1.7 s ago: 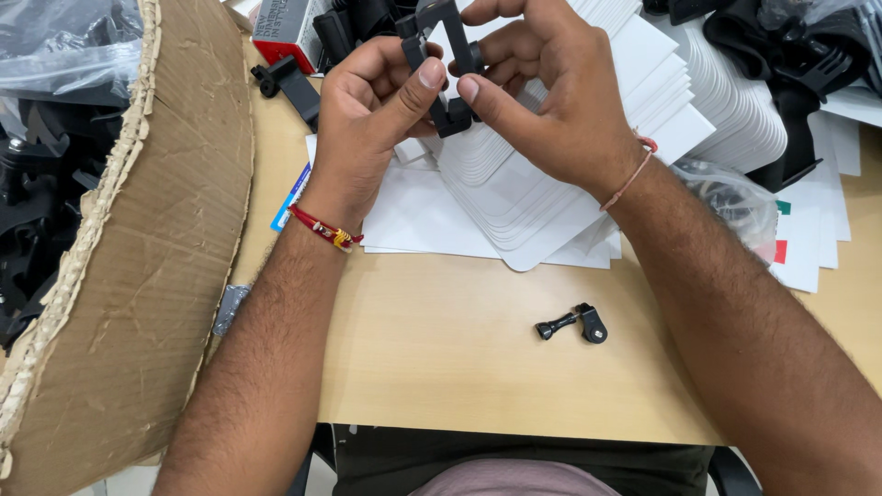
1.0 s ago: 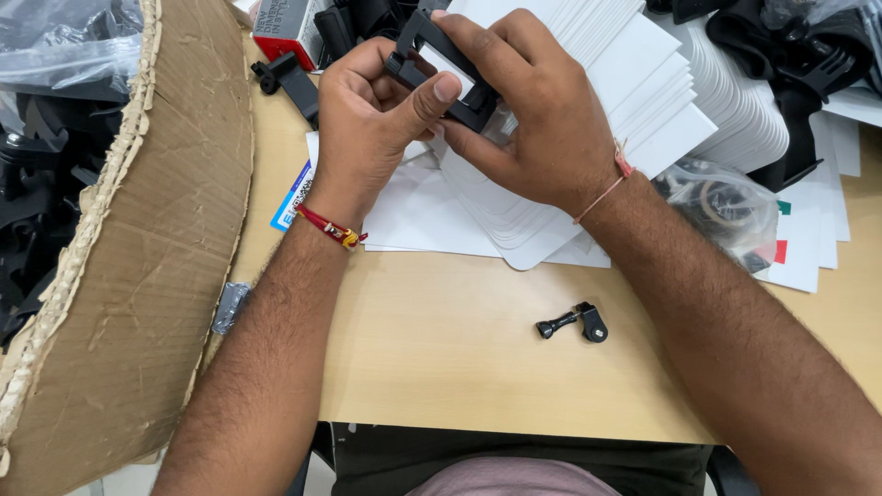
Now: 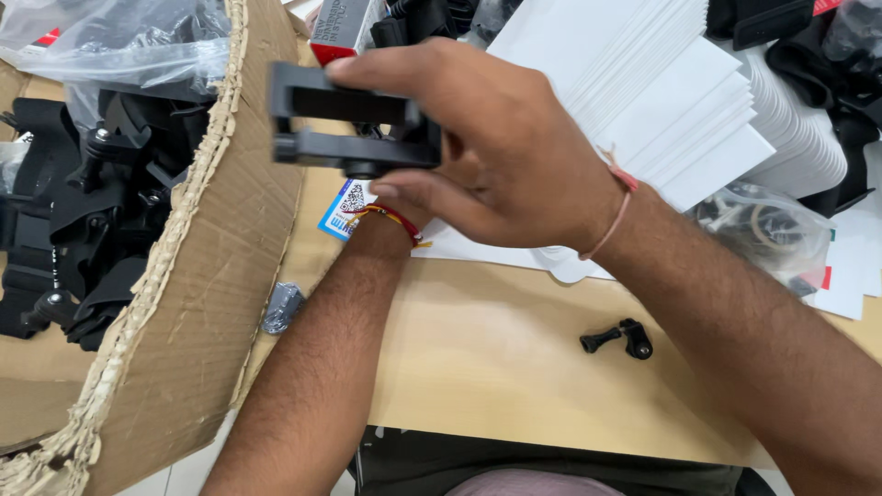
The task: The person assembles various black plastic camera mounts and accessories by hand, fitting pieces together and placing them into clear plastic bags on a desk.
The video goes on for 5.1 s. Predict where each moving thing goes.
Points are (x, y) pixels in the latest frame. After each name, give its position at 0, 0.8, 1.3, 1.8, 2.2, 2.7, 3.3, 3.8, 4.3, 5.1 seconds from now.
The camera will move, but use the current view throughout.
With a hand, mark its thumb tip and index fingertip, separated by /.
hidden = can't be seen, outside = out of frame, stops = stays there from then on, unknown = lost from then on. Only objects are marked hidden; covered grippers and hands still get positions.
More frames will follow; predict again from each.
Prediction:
black phone clamp mount: (353, 121) (127, 183) stops
clear bag with black buckle mount: (765, 231) (765, 231) (765, 231) (765, 231) (726, 252) (647, 250) (645, 282) (613, 81) (525, 20) (620, 33)
clear bag of small black and white parts: hidden hidden hidden hidden hidden hidden hidden (577, 130) (531, 113) (535, 133)
left hand: (494, 137)/(488, 133) (483, 138)/(478, 143) (470, 131)/(475, 133) (475, 135)/(476, 135) (469, 138)/(471, 138) (469, 135)/(471, 136) (467, 133)/(469, 134) (467, 116)/(476, 115) (508, 103)/(501, 82) (519, 120)/(505, 68)
right hand: (381, 190)/(362, 81) (228, 156)/(134, 121) (558, 114)/(558, 94) (773, 252)/(748, 181) (677, 297)/(670, 189) (627, 261)/(615, 186) (599, 268)/(612, 238) outside (566, 12)/(584, 8) outside

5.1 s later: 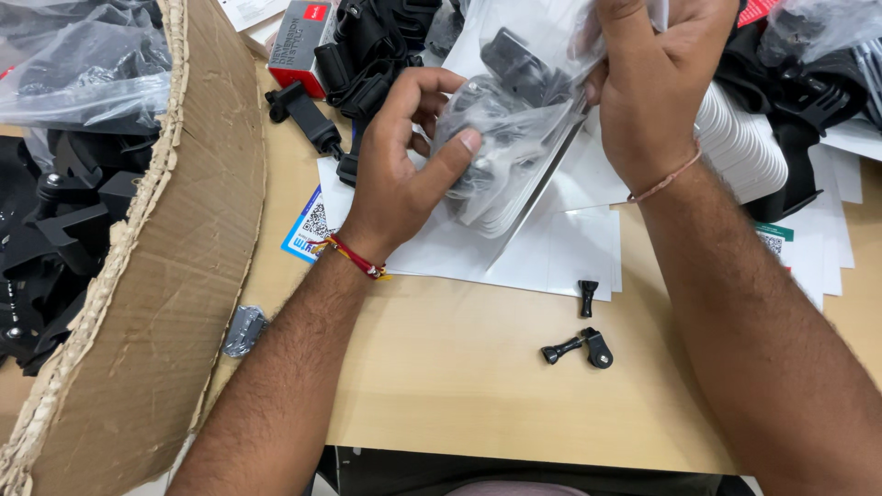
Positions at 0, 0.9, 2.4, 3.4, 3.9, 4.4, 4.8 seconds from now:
clear bag with black buckle mount: (526, 66) (475, 92) (469, 81) (489, 133) (485, 144) (487, 154) (488, 158)
clear bag of small black and white parts: (489, 152) (428, 222) stops
left hand: (474, 140)/(461, 88) (494, 154)/(472, 92) (435, 97)/(436, 89) (458, 139)/(456, 76) (464, 132)/(461, 84) (468, 128)/(454, 111) (471, 126)/(446, 121)
right hand: outside/(607, 17) (565, 13)/(536, 15) (508, 65)/(520, 43) (504, 167)/(491, 120) (505, 176)/(493, 135) (504, 167)/(491, 143) (507, 162)/(489, 142)

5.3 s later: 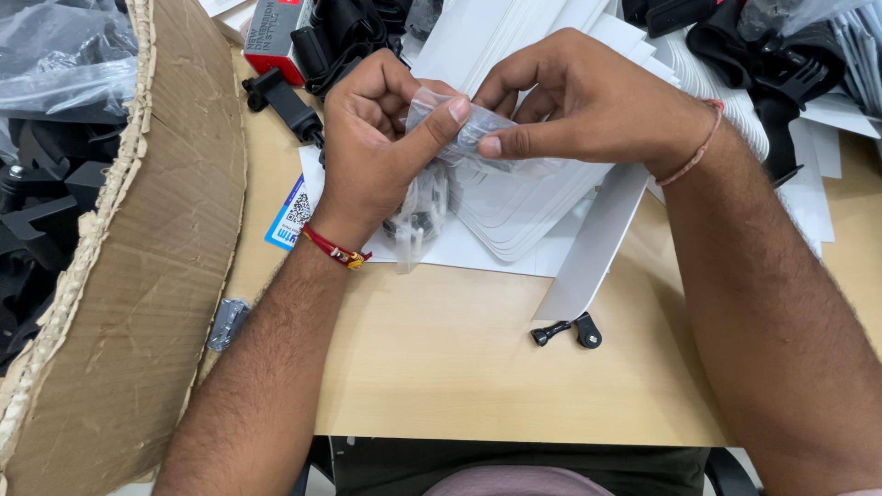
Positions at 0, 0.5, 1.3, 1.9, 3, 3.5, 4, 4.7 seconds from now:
clear bag with black buckle mount: (474, 134) (473, 137) (458, 112) (443, 36) hidden hidden hidden hidden
black wrist strap mount: (671, 12) (671, 12) (671, 12) (671, 12) (671, 12) (671, 12) (671, 12) outside
left hand: (459, 108)/(427, 106) (460, 107)/(423, 110) (446, 93)/(439, 76) (332, 58)/(393, 62) (379, 66)/(408, 102) (387, 67)/(410, 102) (391, 67)/(413, 102) (397, 81)/(416, 111)
right hand: (489, 156)/(483, 131) (483, 135)/(470, 120) (475, 121)/(464, 96) (482, 55)/(478, 4) (355, 467)/(355, 399) (481, 464)/(470, 402) outside/(515, 431) (644, 13)/outside

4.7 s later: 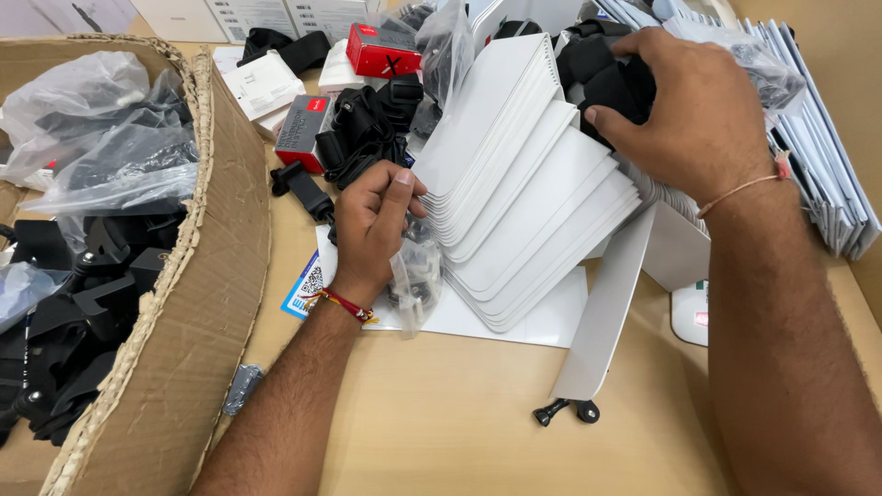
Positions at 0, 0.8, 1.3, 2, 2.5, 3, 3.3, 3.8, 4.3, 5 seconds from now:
black wrist strap mount: (616, 91) (464, 174) (449, 163) (441, 174) (447, 181) (452, 199) (458, 192) (447, 192) (433, 176) (432, 170)
left hand: (405, 174)/(421, 195) (461, 224)/(430, 153) (452, 223)/(425, 154) (414, 180)/(404, 160) (442, 200)/(405, 164) (452, 214)/(449, 166) (456, 209)/(452, 156) (439, 188)/(436, 157) (426, 180)/(419, 160) (431, 180)/(418, 151)
right hand: (602, 117)/(628, 54) (466, 176)/(469, 135) (471, 217)/(479, 193) (485, 205)/(486, 206) (469, 187)/(479, 151) (464, 217)/(440, 157) (467, 194)/(476, 176) (470, 214)/(467, 210) (453, 232)/(443, 205) (456, 218)/(451, 198)

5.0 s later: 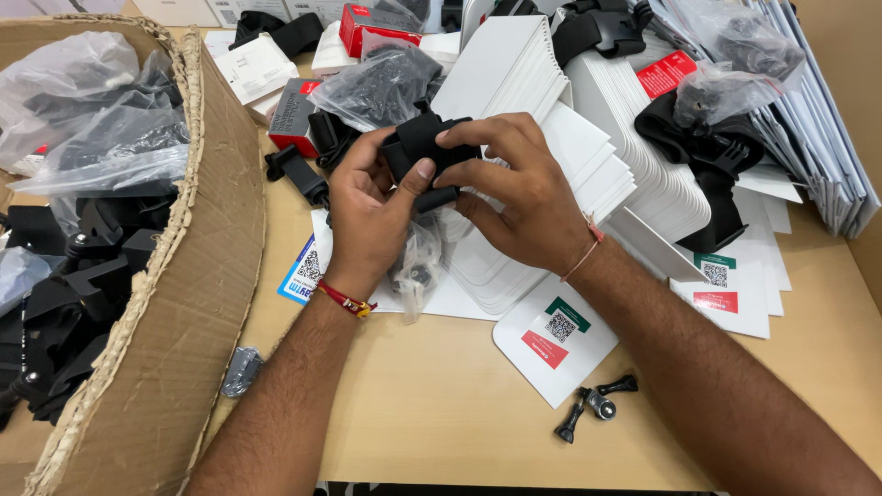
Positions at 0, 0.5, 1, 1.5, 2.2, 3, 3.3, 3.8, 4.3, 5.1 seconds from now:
clear bag of small black and white parts: (416, 266) (416, 266) (416, 266) (416, 266) (416, 266) (416, 266) (416, 266) (416, 266) (432, 237) (460, 163)
black wrist strap mount: (429, 154) (449, 158) (453, 168) (441, 171) (414, 138) (61, 415) (67, 392) stops
left hand: (428, 165)/(414, 135) (439, 177)/(436, 156) (447, 198)/(439, 158) (437, 191)/(430, 148) (394, 164)/(409, 141) (408, 165)/(420, 159) (406, 171)/(410, 163) (375, 157)/(397, 153) (388, 160)/(409, 147) (465, 195)/(445, 152)
right hand: (453, 204)/(448, 182) (456, 177)/(466, 158) (450, 178)/(468, 92) (458, 197)/(459, 143) (427, 175)/(440, 116) (71, 430)/(117, 411) (248, 266)/(237, 235) (434, 301)/(394, 223) (425, 239)/(437, 224) (454, 136)/(474, 122)

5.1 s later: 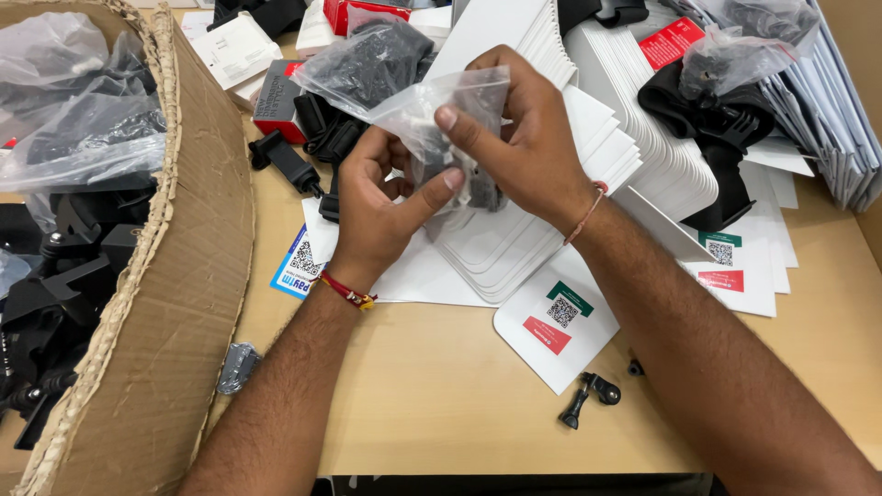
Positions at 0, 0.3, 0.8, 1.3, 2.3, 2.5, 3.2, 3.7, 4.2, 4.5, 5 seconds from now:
clear bag of small black and white parts: (448, 145) (439, 137) (448, 162) (457, 176) (460, 161) (459, 168) (452, 169) (447, 175) (448, 174) (465, 187) (470, 189)
left hand: (455, 179)/(432, 133) (419, 154)/(425, 125) (400, 155)/(423, 140) (432, 152)/(428, 182) (431, 159)/(431, 131) (433, 150)/(443, 153) (439, 161)/(434, 131) (422, 152)/(416, 129) (430, 166)/(419, 135) (447, 187)/(444, 131) (452, 173)/(440, 133)
right hand: (441, 116)/(462, 100) (437, 204)/(439, 112) (435, 172)/(450, 130) (441, 143)/(444, 116) (476, 112)/(459, 107) (487, 121)/(458, 114) (474, 120)/(465, 113) (468, 176)/(440, 171) (449, 187)/(434, 118) (466, 198)/(460, 148) (467, 188)/(477, 158)

